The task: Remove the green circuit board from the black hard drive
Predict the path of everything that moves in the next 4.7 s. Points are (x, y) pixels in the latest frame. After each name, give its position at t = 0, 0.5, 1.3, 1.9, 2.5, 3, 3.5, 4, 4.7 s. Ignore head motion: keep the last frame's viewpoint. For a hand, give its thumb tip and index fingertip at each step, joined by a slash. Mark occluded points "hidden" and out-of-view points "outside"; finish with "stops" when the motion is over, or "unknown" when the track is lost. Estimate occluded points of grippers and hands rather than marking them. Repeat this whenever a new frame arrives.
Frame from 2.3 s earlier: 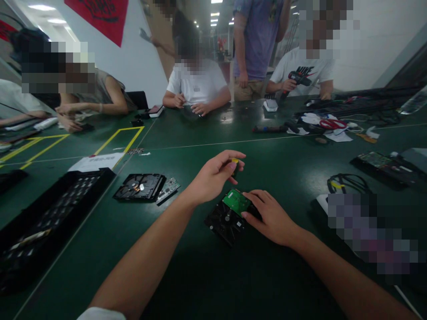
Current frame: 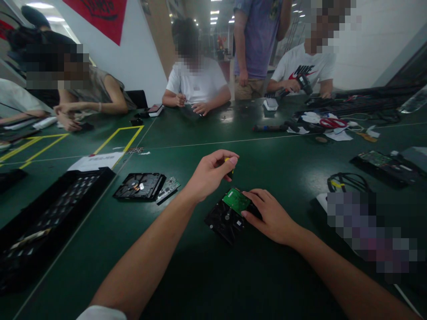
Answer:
left hand: (238, 159)/(240, 159) (239, 160)/(235, 160) (238, 160)/(240, 157) (240, 165)/(246, 159) (243, 168)/(237, 162) (237, 167)/(245, 157) (238, 166)/(242, 159) (236, 168)/(249, 158) (237, 170)/(249, 160)

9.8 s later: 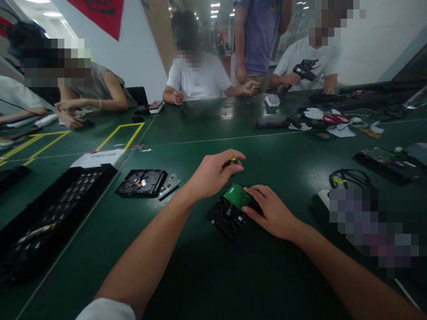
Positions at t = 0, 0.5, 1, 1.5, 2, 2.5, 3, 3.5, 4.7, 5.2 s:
left hand: (240, 166)/(246, 159) (240, 163)/(240, 154) (241, 163)/(241, 153) (241, 160)/(241, 150) (235, 157)/(240, 147) (236, 159)/(237, 149) (233, 157)/(244, 149) (238, 159)/(244, 148) (235, 158)/(238, 147) (240, 162)/(245, 151)
right hand: (245, 207)/(243, 190) (240, 240)/(239, 189) (230, 250)/(236, 190) (231, 245)/(236, 188) (237, 233)/(237, 186) (241, 214)/(238, 191) stops

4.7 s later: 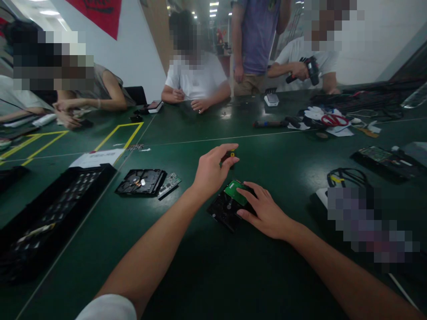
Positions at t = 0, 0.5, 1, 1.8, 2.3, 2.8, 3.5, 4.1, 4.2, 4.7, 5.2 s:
left hand: (234, 157)/(237, 146) (239, 161)/(244, 150) (235, 160)/(245, 150) (237, 162)/(249, 153) (240, 162)/(244, 152) (235, 160)/(242, 150) (234, 161)/(247, 148) (240, 163)/(245, 149) (242, 164)/(246, 151) (234, 160)/(241, 146) (243, 165)/(243, 153)

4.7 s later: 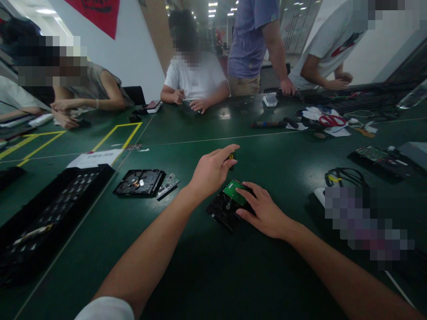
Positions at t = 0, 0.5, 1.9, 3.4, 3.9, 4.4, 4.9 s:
left hand: (234, 160)/(240, 146) (242, 164)/(242, 153) (241, 162)/(240, 149) (232, 159)/(242, 146) (234, 158)/(247, 152) (237, 159)/(240, 150) (233, 160)/(247, 153)

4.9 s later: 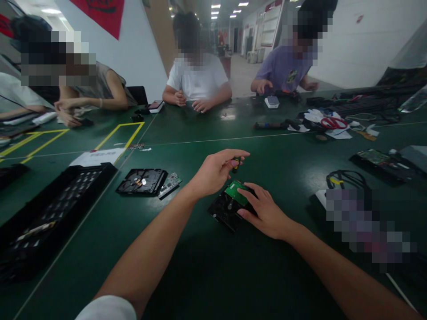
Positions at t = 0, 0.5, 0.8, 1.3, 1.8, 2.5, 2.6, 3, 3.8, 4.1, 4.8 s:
left hand: (236, 161)/(251, 154) (234, 163)/(251, 157) (239, 162)/(248, 153) (235, 167)/(255, 164) (238, 171)/(257, 169) (235, 162)/(242, 154) (237, 162)/(242, 155) (235, 167)/(251, 160) (237, 171)/(255, 159) (244, 173)/(251, 165) (236, 151)/(244, 156)

